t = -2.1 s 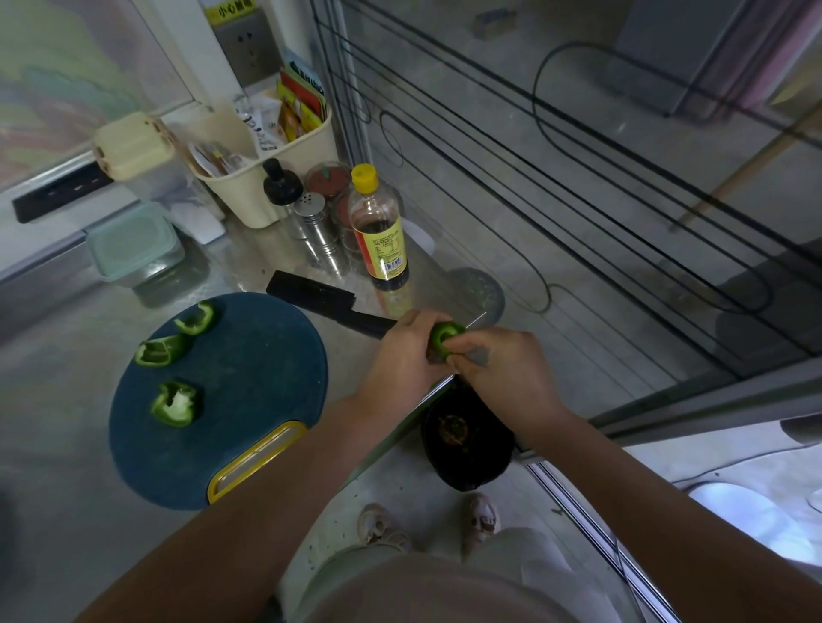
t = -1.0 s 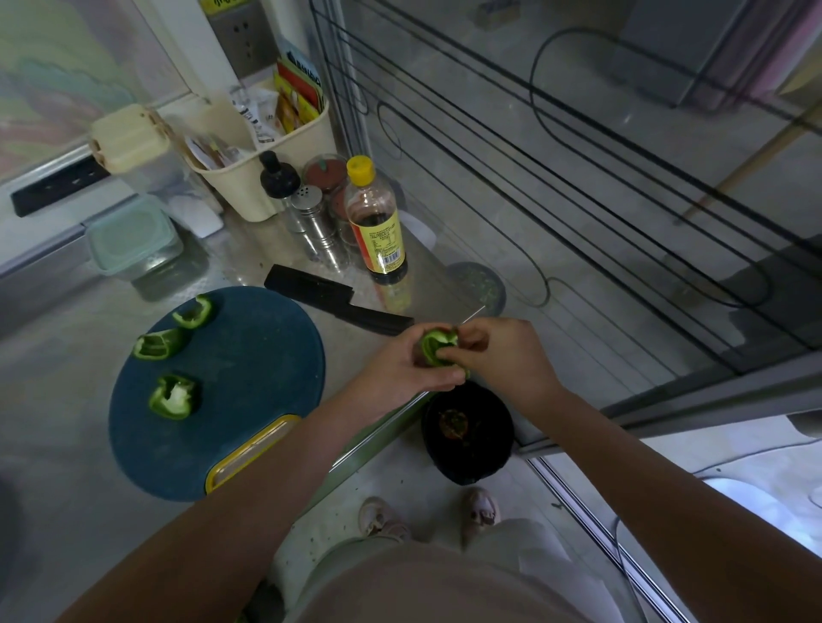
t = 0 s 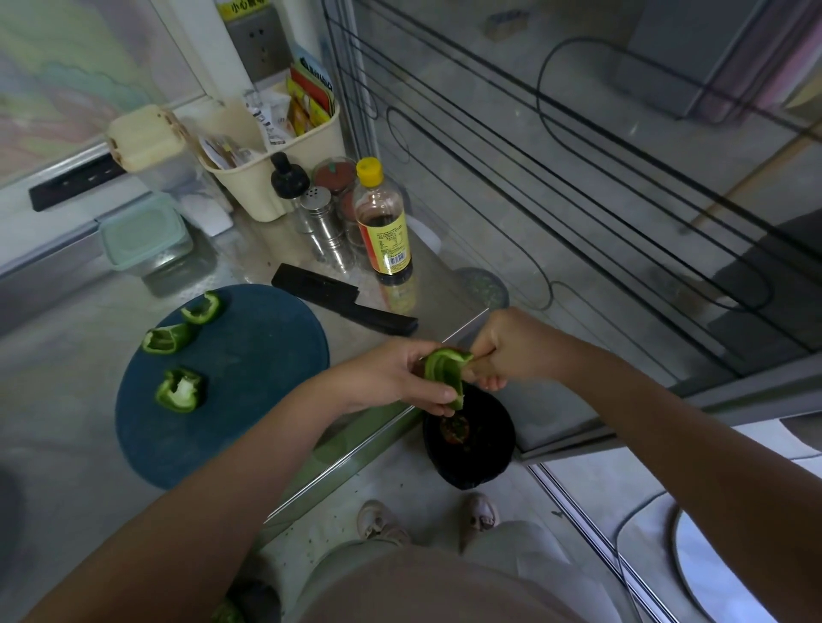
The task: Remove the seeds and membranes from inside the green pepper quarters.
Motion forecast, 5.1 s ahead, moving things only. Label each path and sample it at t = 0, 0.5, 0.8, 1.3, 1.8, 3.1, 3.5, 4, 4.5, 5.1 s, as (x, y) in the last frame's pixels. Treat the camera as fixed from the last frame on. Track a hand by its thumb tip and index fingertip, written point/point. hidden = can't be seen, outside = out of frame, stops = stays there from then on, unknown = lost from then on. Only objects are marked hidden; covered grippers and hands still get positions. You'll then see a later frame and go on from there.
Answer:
small green pepper quarter: (446, 372) (433, 367) (436, 357) (453, 333) (456, 317) (250, 316) (238, 316) stops
large green pepper quarter: (180, 389) (180, 389) (180, 389) (180, 389) (180, 389) (180, 389) (180, 389) (177, 383) (264, 353) (419, 343)
left hand: (451, 397)/(468, 371) (436, 396)/(461, 351) (444, 398)/(453, 331) (468, 370)/(468, 299) (467, 355)/(469, 294) (228, 313)/(237, 315) (180, 331)/(175, 321) (205, 397)/(159, 368) (289, 378)/(260, 327) (405, 374)/(419, 309)
right hand: (462, 376)/(474, 384) (476, 386)/(484, 383) (485, 363)/(476, 360) (486, 350)/(462, 335) (495, 333)/(492, 327) (295, 355)/(287, 332) (316, 351)/(291, 336) (315, 376)/(320, 370) (352, 347)/(344, 345) (419, 367)/(419, 353)

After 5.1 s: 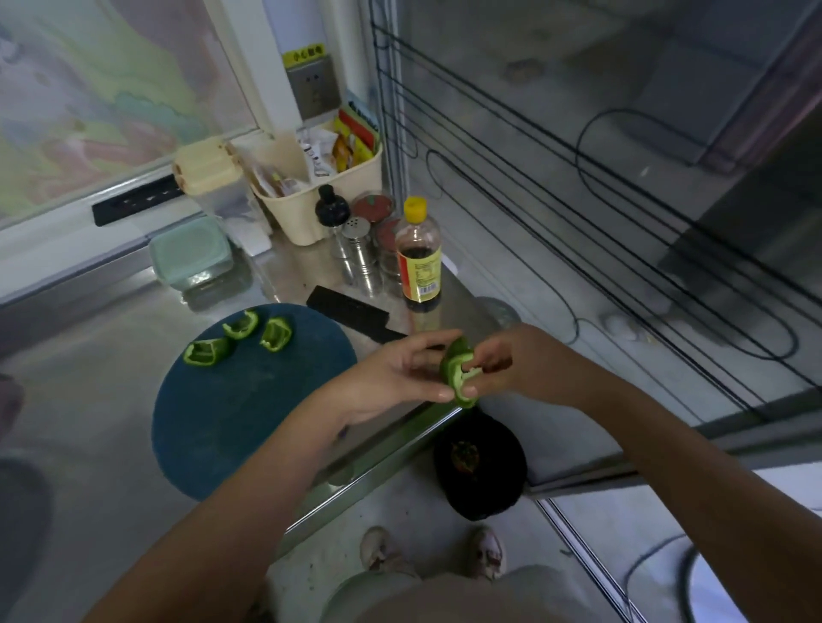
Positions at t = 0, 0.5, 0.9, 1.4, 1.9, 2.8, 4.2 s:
large green pepper quarter: (460, 371) (470, 386) (463, 372) (462, 366) (455, 355) (467, 353) (464, 373)
left hand: (446, 400)/(460, 339) (465, 390)/(483, 364) (460, 373)/(471, 353) (466, 372)/(468, 346) (456, 346)/(463, 341) (457, 347)/(471, 336) (479, 405)/(466, 359)
right hand: (461, 394)/(461, 381) (476, 415)/(466, 401) (459, 396)/(463, 390) (462, 393)/(469, 388) (456, 374)/(458, 372) (505, 388)/(502, 386) (480, 389)/(480, 379)

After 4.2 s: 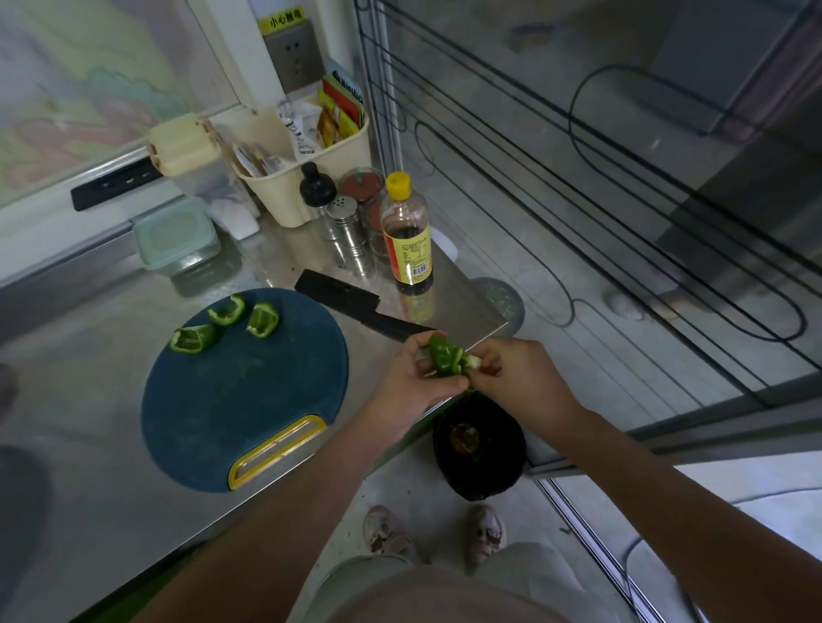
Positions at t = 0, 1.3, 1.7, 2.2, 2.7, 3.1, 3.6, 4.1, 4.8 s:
large green pepper quarter: (450, 358) (450, 374) (450, 371) (440, 368) (447, 385) (450, 391) (450, 383) (455, 374) (452, 360)
left hand: (465, 392)/(453, 343) (460, 403)/(458, 364) (453, 395)/(457, 352) (439, 399)/(451, 342) (437, 408)/(455, 376) (438, 398)/(457, 386) (445, 376)/(466, 376) (450, 366)/(466, 368) (444, 356)/(462, 336)
right hand: (467, 375)/(468, 364) (479, 376)/(463, 364) (502, 377)/(476, 379) (516, 382)/(495, 384) (495, 384)/(491, 385) (486, 380)/(465, 374) (465, 383)/(451, 371) (467, 375)/(467, 367) (471, 363)/(474, 361)

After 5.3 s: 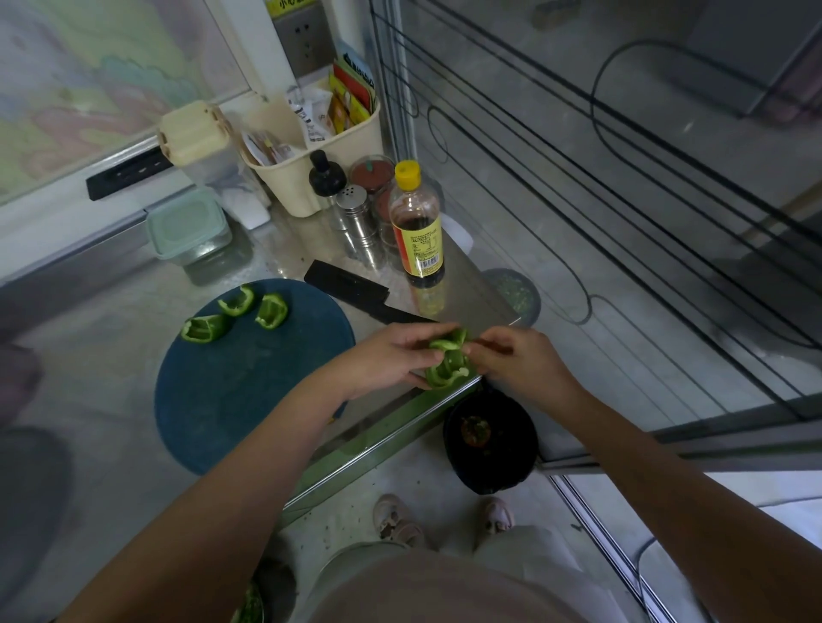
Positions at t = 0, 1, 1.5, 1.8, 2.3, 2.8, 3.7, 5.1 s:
large green pepper quarter: (448, 360) (459, 368) (452, 370) (450, 372) (462, 370) (474, 371) (458, 347) (469, 340)
left hand: (441, 356)/(457, 324) (454, 377)/(468, 335) (439, 376)/(457, 339) (442, 371)/(457, 339) (458, 367)/(467, 340) (465, 365)/(480, 345) (445, 360)/(461, 316) (454, 348)/(462, 313)
right hand: (463, 348)/(469, 355) (467, 375)/(465, 365) (494, 381)/(488, 376) (478, 383)/(468, 369) (467, 394)/(465, 378) (483, 394)/(489, 383) (504, 381)/(497, 372) (479, 369)/(490, 367)

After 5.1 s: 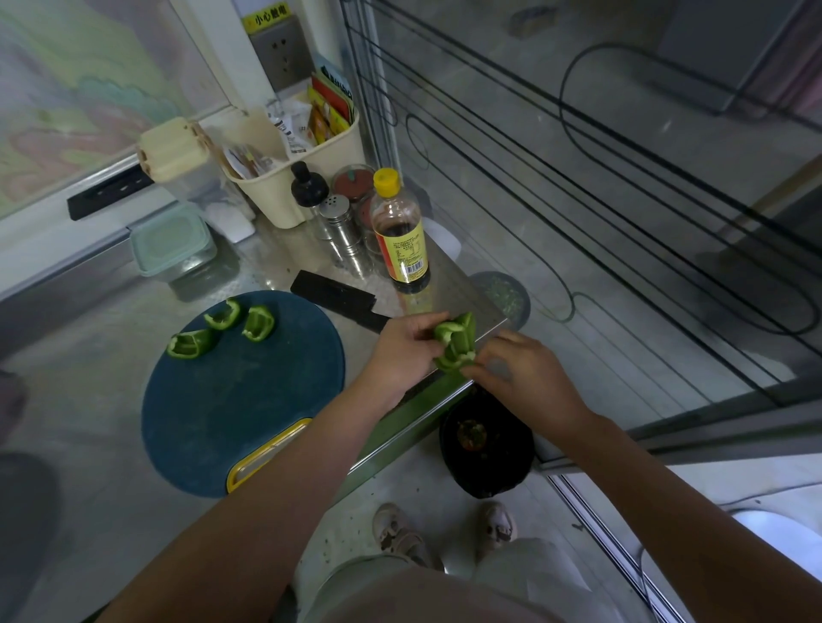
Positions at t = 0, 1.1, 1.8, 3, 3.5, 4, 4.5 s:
large green pepper quarter: (455, 343) (468, 372) (451, 351) (477, 346) (474, 332) (463, 342) (478, 361)
left hand: (440, 351)/(446, 316) (459, 365)/(474, 362) (435, 374)/(457, 332) (463, 376)/(480, 333) (460, 356)/(483, 322) (448, 356)/(462, 337) (461, 371)/(483, 337)
right hand: (465, 372)/(476, 369) (468, 352)/(466, 353) (501, 371)/(501, 367) (476, 367)/(481, 360) (476, 360)/(480, 349) (510, 368)/(507, 372) (521, 348)/(516, 340)

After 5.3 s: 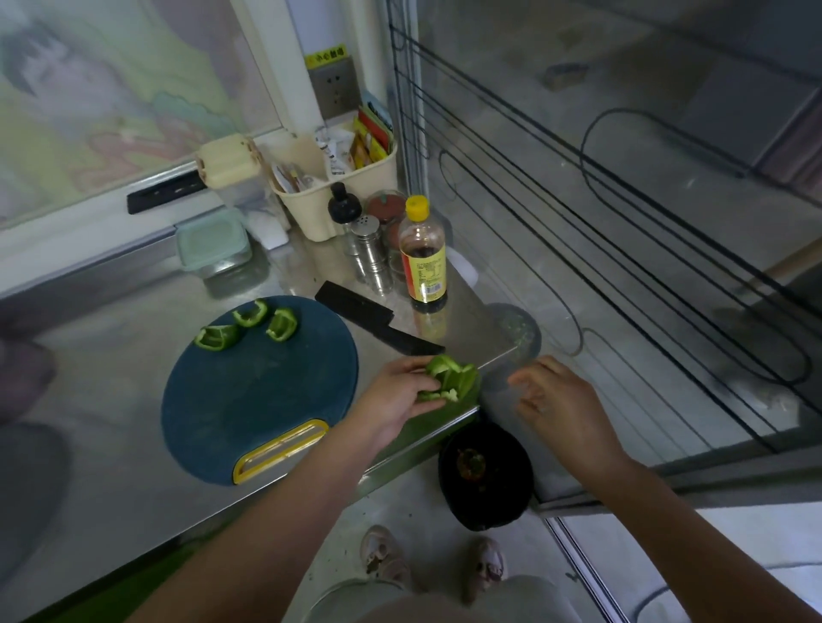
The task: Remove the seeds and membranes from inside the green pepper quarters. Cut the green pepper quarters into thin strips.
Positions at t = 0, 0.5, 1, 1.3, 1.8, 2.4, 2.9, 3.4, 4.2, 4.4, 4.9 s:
large green pepper quarter: (450, 380) (281, 379) (238, 372) (246, 378) (260, 385) (270, 392) (276, 399) (277, 396) (276, 392) (276, 392) (272, 398)
black kitchen knife: (378, 319) (378, 319) (378, 319) (375, 322) (376, 327) (266, 381) (281, 394) (288, 391) (293, 376) (289, 381) (286, 374)
left hand: (439, 386)/(446, 365) (280, 377)/(281, 369) (238, 366)/(236, 370) (239, 377)/(234, 376) (253, 383)/(242, 379) (269, 384)/(256, 392) (270, 396)/(261, 389) (274, 386)/(261, 386) (282, 386)/(257, 392) stops
right hand: (518, 409)/(509, 390) (401, 364)/(392, 342) (383, 343)/(394, 313) (377, 343)/(392, 324) (373, 340)/(390, 333) (282, 393)/(303, 413) (291, 407)/(316, 423) (300, 404)/(322, 427) (309, 390)/(327, 423) (308, 384)/(322, 416) (298, 379)/(314, 420)

